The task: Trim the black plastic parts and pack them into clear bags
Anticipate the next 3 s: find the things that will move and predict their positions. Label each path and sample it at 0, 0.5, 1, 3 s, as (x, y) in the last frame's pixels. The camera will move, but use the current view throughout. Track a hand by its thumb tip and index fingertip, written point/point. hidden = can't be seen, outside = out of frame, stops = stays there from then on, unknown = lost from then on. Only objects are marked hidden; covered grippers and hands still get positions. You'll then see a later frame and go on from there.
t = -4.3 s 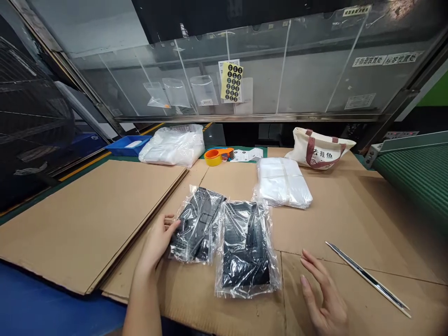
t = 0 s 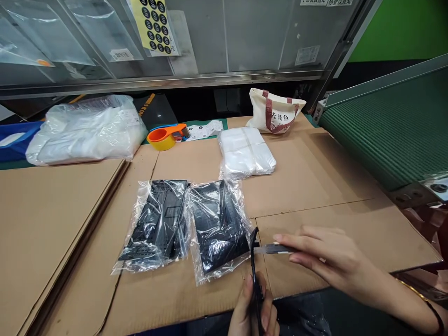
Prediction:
black perforated plastic panel: (256, 280) (251, 290) (249, 292) (253, 262)
silver utility knife: (283, 249) (283, 255) (279, 278) (316, 224)
left hand: (247, 276)/(263, 296) (243, 285)/(259, 303) (244, 293)/(257, 311) (236, 283)/(243, 253)
right hand: (294, 256)/(274, 240) (293, 265)/(268, 246) (296, 282)/(269, 265) (320, 237)/(302, 235)

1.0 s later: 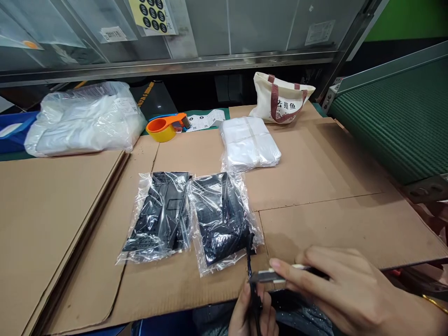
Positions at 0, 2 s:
black perforated plastic panel: (252, 285) (257, 257)
silver utility knife: (286, 274) (322, 219)
left hand: (247, 285)/(260, 303) (240, 278)/(247, 247)
right hand: (304, 279)/(275, 261) (326, 232)/(307, 229)

